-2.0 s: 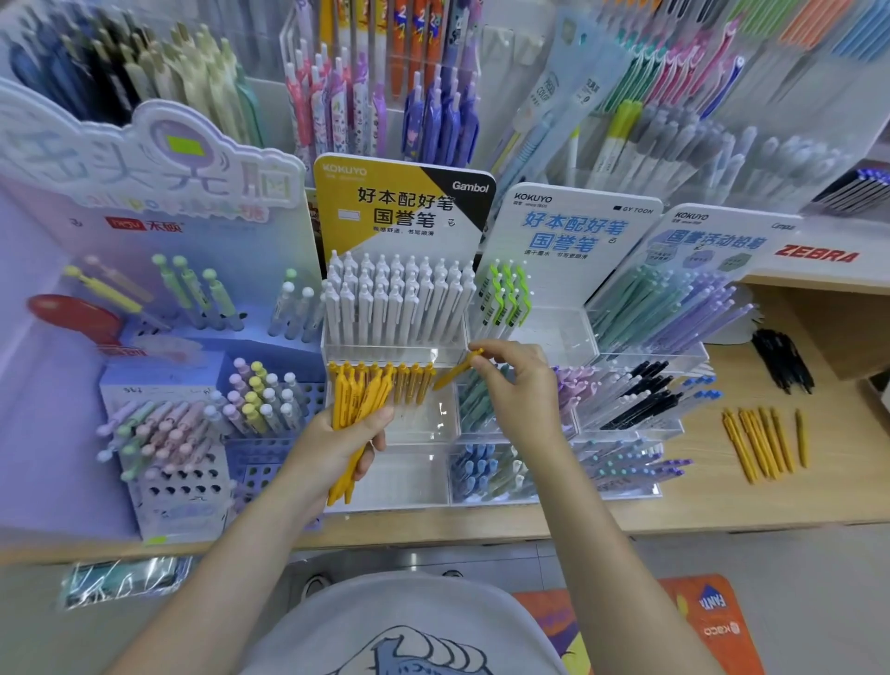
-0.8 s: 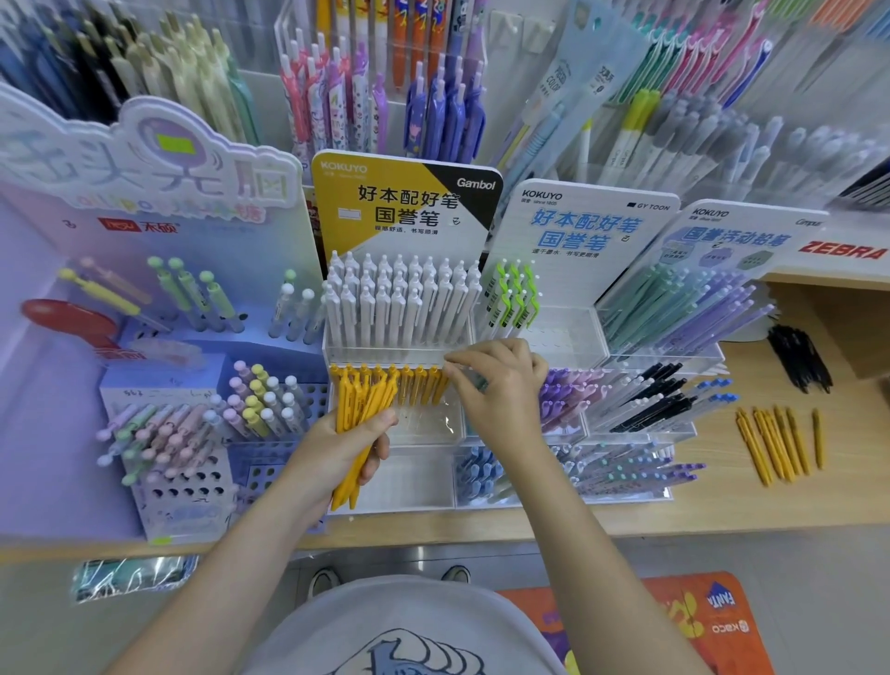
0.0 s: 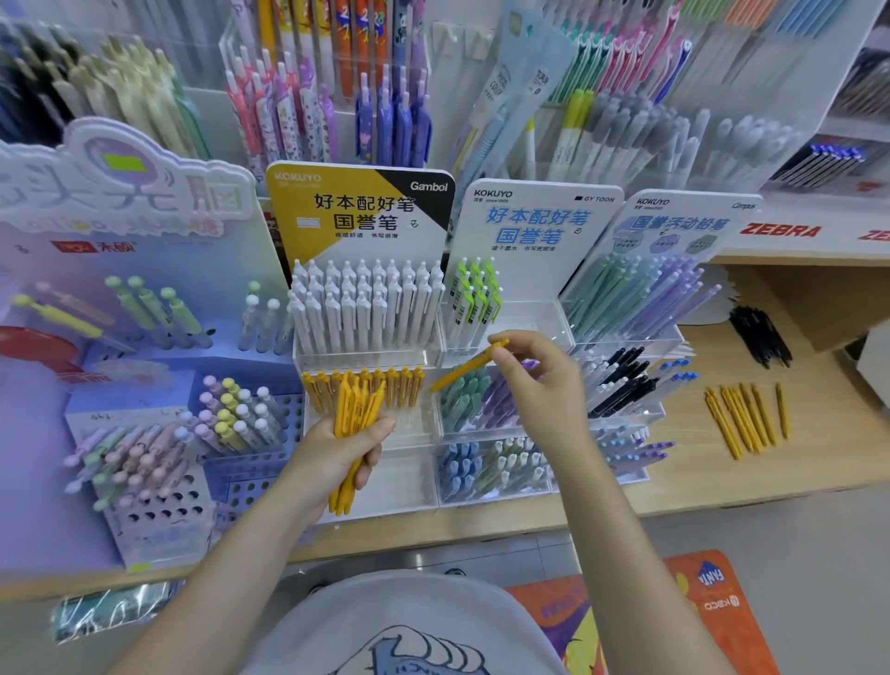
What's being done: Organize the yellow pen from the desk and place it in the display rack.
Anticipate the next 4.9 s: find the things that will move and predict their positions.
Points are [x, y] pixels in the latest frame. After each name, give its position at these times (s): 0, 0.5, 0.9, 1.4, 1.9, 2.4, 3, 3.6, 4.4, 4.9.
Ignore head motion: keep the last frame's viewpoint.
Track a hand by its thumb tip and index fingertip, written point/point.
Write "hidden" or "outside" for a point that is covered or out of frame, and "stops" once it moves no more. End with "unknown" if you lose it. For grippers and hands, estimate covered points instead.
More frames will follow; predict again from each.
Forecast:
bunch of yellow pens: [352, 443] [343, 442] [340, 446] [350, 440] [283, 453] [221, 471] [228, 466] [239, 464] [233, 442] [245, 436]
yellow pen: [467, 366] [436, 376] [427, 385] hidden hidden hidden hidden hidden hidden hidden
yellow pen: hidden hidden hidden [370, 436] [340, 422] [319, 400] [299, 407] hidden hidden hidden
yellow pen: hidden hidden hidden hidden hidden hidden hidden [270, 450] [315, 403] hidden
left hand: [391, 418]/[386, 431] [382, 416]/[375, 432] [379, 418]/[380, 432] [380, 414]/[399, 414] [326, 436]/[328, 426] [252, 434]/[272, 435] [259, 451]/[282, 430] [273, 436]/[295, 429] [256, 419]/[283, 422] [269, 418]/[303, 421]
right hand: [495, 347]/[490, 338] [443, 365]/[440, 354] [429, 365]/[433, 362] [415, 371]/[411, 366] [356, 393]/[357, 401] [350, 375]/[345, 378] [304, 395]/[307, 393] [293, 394]/[292, 405] [328, 391]/[328, 383] [318, 380]/[313, 383]

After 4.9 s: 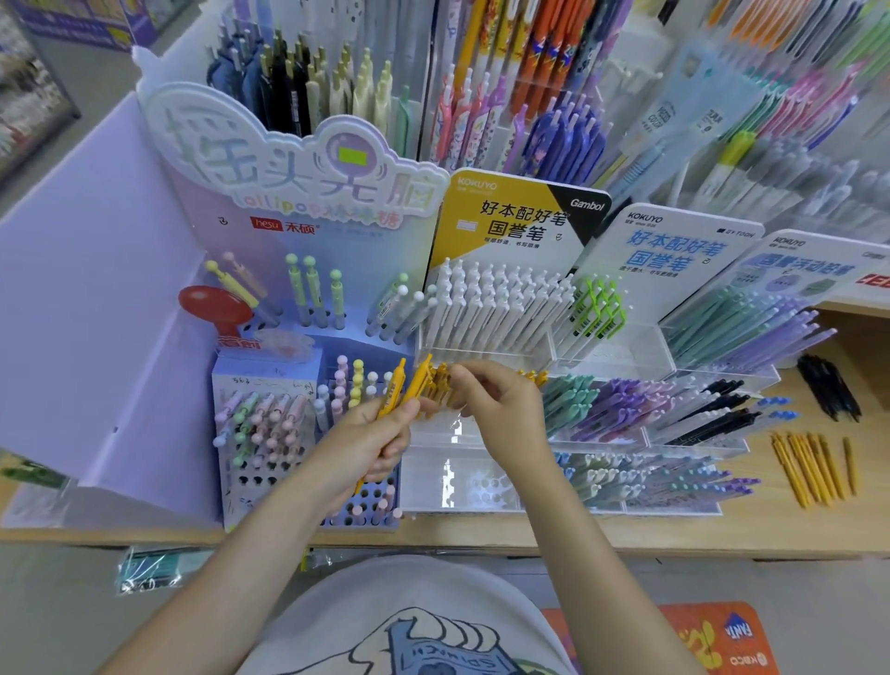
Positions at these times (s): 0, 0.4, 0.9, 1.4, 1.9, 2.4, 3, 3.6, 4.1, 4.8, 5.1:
yellow pen: [409, 394] [470, 384] [460, 390] hidden hidden hidden hidden hidden hidden hidden hidden
yellow pen: hidden [391, 411] [397, 411] [415, 402] [498, 378] [478, 387] [453, 397] hidden hidden hidden hidden
left hand: [415, 401]/[436, 409] [419, 395]/[429, 410] [417, 395]/[439, 408] [428, 393]/[449, 406] [458, 406]/[445, 346] [451, 420]/[442, 344] [438, 408]/[435, 341] [679, 546]/[657, 508] [886, 590]/[846, 559] [823, 466]/[794, 450] [827, 464]/[816, 461]
right hand: [454, 372]/[447, 374] [521, 355]/[517, 353] [475, 378]/[473, 370] [476, 371]/[466, 375] [537, 354]/[537, 348] [497, 373]/[493, 361] [470, 390]/[467, 377] [758, 562]/[741, 531] outside [847, 466]/[855, 466] [837, 468]/[827, 463]

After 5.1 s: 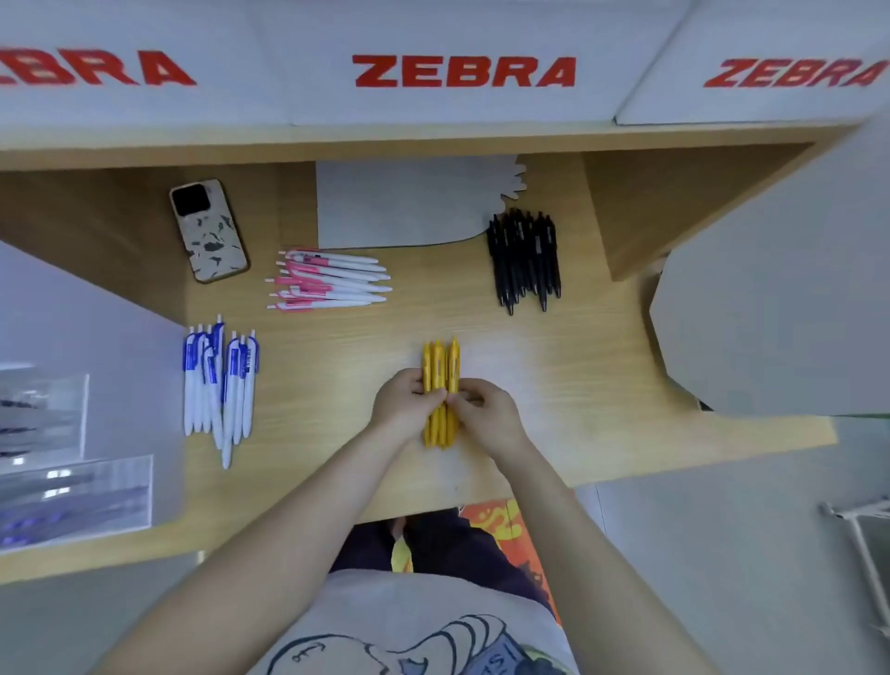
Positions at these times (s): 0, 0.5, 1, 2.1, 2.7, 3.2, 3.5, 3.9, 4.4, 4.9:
bunch of yellow pens: [441, 392] [453, 401] [446, 410] outside outside outside outside outside outside outside
left hand: [442, 392]/[438, 386] [460, 392]/[462, 389] [472, 390]/[491, 390] outside outside outside outside outside outside outside
right hand: [448, 397]/[447, 389] [466, 403]/[457, 390] [464, 419]/[473, 412] outside outside outside outside outside outside outside

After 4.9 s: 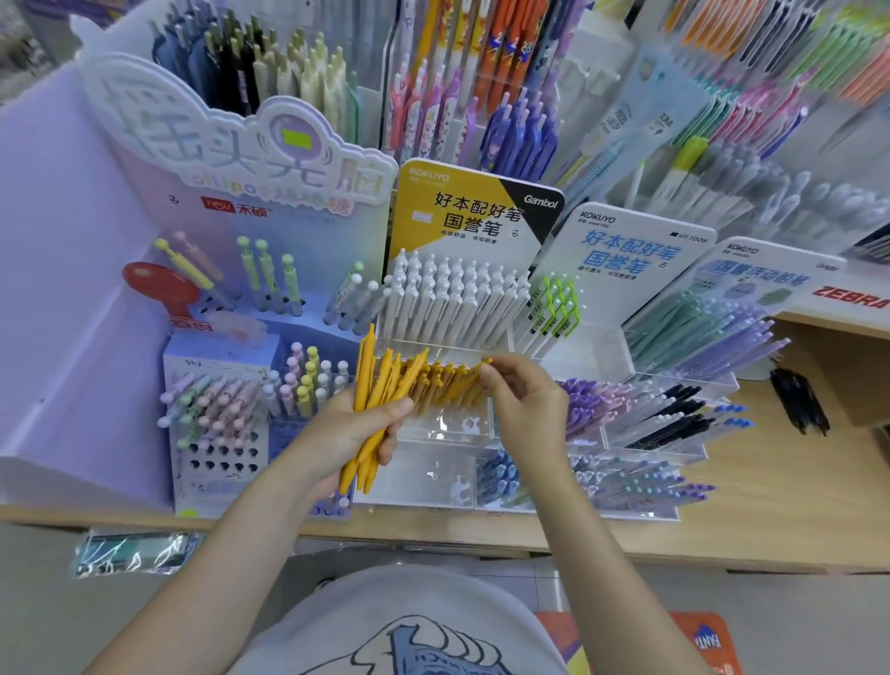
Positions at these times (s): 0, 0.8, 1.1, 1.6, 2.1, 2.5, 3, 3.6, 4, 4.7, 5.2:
bunch of yellow pens: [374, 412] [380, 413] [395, 418] [391, 421] [391, 418] [393, 421] [387, 418] [384, 421] [387, 416] [384, 414] [389, 397]
yellow pen: hidden [422, 399] [451, 403] [486, 382] [463, 386] [455, 388] [463, 391] [455, 391] [455, 391] [453, 389] [472, 380]
left hand: [413, 400]/[403, 408] [417, 405]/[434, 405] [443, 403]/[438, 418] [427, 390]/[436, 399] [422, 405]/[428, 402] [420, 401]/[432, 407] [416, 404]/[423, 410] [415, 406]/[421, 411] [417, 401]/[422, 405] [413, 401]/[419, 404] [414, 384]/[420, 401]
right hand: [483, 368]/[483, 361] [470, 364]/[456, 354] [489, 370]/[489, 370] [500, 372]/[501, 357] [472, 376]/[471, 359] [463, 379]/[466, 374] [477, 379]/[475, 375] [466, 371]/[466, 367] [465, 374]/[466, 371] [463, 374]/[464, 367] [484, 367]/[480, 352]

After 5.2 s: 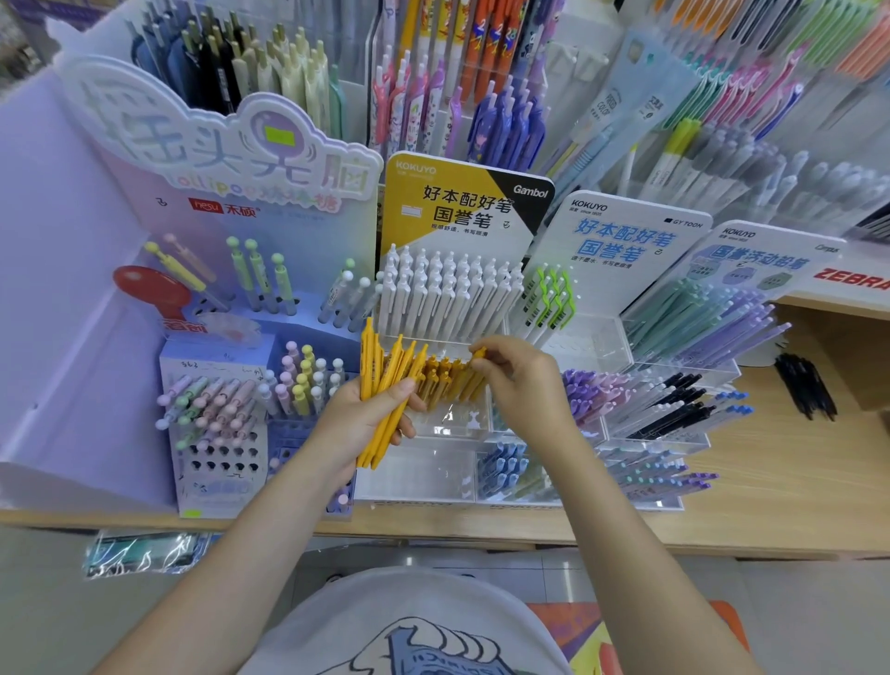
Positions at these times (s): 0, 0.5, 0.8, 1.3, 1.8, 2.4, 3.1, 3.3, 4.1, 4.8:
bunch of yellow pens: [384, 394] [378, 396] [381, 398] [374, 403] [379, 401] [381, 397] [337, 405] [304, 411] [288, 416] [289, 418]
yellow pen: [467, 374] [455, 383] [454, 383] [480, 376] [476, 377] [469, 386] [440, 381] hidden hidden hidden
left hand: [409, 380]/[416, 396] [401, 383]/[408, 394] [404, 385]/[409, 398] [401, 389]/[408, 398] [405, 387]/[412, 395] [407, 384]/[413, 395] [362, 386]/[372, 391] [331, 393]/[338, 402] [314, 397]/[322, 404] [312, 399]/[320, 407]
right hand: [479, 361]/[475, 346] [461, 372]/[461, 362] [461, 370]/[464, 363] [497, 364]/[496, 350] [490, 361]/[488, 351] [481, 377]/[479, 365] [451, 370]/[456, 360] [412, 373]/[417, 362] [389, 372]/[393, 360] [377, 381]/[377, 372]

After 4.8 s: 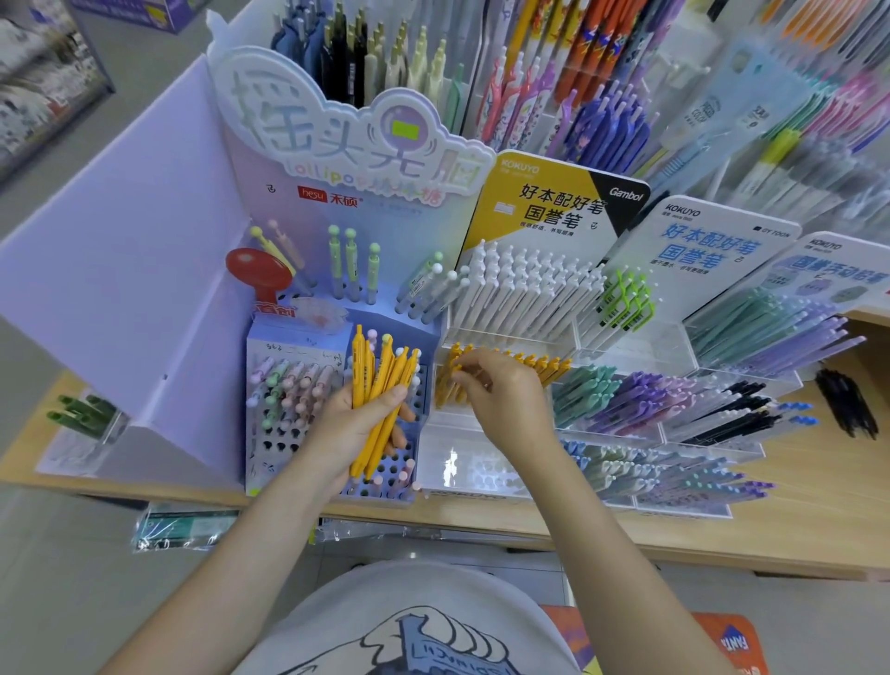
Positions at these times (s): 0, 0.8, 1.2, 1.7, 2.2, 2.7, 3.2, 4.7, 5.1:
bunch of yellow pens: [378, 402] [381, 405] [391, 406] [407, 410] [396, 408] [401, 406] [442, 410] [418, 401] [451, 413]
left hand: [401, 386]/[407, 394] [403, 388]/[409, 398] [416, 392]/[421, 394] [442, 401]/[448, 396] [421, 391]/[432, 390] [422, 398]/[434, 389] [475, 407]/[482, 403] [441, 389]/[456, 388] [489, 421]/[483, 406]
right hand: [459, 372]/[457, 363] [455, 381]/[457, 367] [450, 378]/[454, 367] [523, 365]/[512, 367] [511, 370]/[507, 364] [470, 388]/[472, 385] [516, 379]/[507, 386] [475, 395]/[485, 400] [506, 387]/[497, 384]

